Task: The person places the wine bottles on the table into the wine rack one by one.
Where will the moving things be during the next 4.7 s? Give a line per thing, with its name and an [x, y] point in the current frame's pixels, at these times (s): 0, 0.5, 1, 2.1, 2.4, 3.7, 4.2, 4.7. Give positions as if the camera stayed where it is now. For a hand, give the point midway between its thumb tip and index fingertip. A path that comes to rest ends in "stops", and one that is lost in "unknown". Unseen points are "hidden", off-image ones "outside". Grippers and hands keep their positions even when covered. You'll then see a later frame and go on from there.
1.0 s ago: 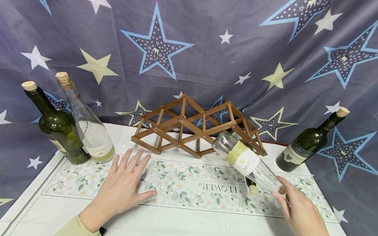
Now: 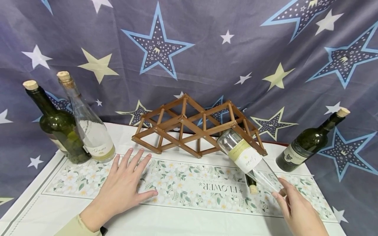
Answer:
clear wine bottle with white and yellow label: [252, 164] [248, 164] [243, 164] [234, 158] [233, 156] [227, 143] [226, 139] [225, 137]
right hand: [269, 183] [264, 188] [254, 191] [237, 178] [235, 173] [230, 158] [229, 153] [228, 151]

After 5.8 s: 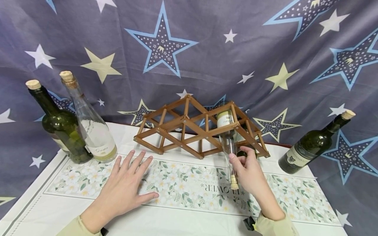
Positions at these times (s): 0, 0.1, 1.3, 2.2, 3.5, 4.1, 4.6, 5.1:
right hand: [230, 149] [231, 150] [266, 151] [299, 155] [297, 153] stops

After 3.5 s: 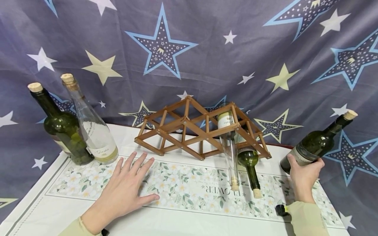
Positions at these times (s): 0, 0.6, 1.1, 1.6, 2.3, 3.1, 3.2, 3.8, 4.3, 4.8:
dark green wine bottle with gray and white label: [312, 146] [312, 148] [311, 149] [308, 147] [300, 145] [289, 145] [288, 145] [277, 146] [268, 148] [261, 150]
right hand: [299, 154] [298, 155] [299, 156] [297, 155] [293, 153] [289, 151] [288, 151] [282, 151] [276, 152] [270, 152]

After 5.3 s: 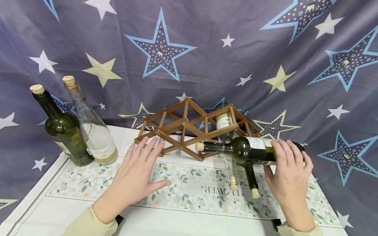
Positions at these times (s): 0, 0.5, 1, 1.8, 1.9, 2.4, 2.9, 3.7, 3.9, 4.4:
dark green wine bottle with gray and white label: [253, 151] [246, 152] [239, 153] [229, 156] [227, 157] [221, 159] [217, 161] [214, 162] [212, 162] [205, 163]
left hand: [163, 161] [167, 160] [173, 160] [181, 162] [182, 162] [186, 160] [185, 159] [181, 160] [179, 161] [173, 163]
right hand: [264, 151] [258, 152] [250, 152] [240, 155] [239, 156] [233, 159] [229, 161] [228, 162] [227, 162] [225, 163]

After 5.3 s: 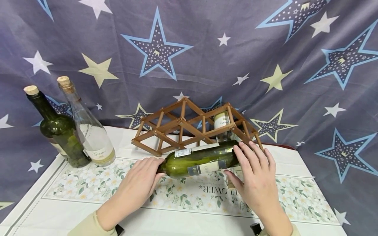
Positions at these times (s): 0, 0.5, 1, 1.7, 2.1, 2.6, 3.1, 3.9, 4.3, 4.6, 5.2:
dark green wine bottle with gray and white label: [193, 162] [186, 165] [181, 169] [177, 171] [176, 172] [176, 171] [178, 171] [184, 174] [188, 175] [191, 175] [198, 172]
left hand: [161, 165] [154, 170] [151, 177] [150, 183] [149, 184] [150, 185] [152, 188] [162, 202] [171, 206] [178, 208] [189, 207]
right hand: [224, 158] [235, 154] [249, 154] [259, 156] [261, 157] [261, 160] stops

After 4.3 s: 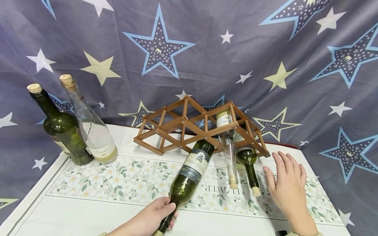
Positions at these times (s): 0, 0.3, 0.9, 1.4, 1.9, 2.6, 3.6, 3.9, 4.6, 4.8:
dark green wine bottle with gray and white label: [190, 174] [193, 174] [200, 171] [202, 168] [203, 162] [203, 156] [203, 147] [203, 143] [203, 140] [203, 139]
left hand: [173, 204] [179, 206] [191, 206] [196, 204] [198, 196] [199, 187] [199, 174] [201, 171] [201, 166] [201, 166]

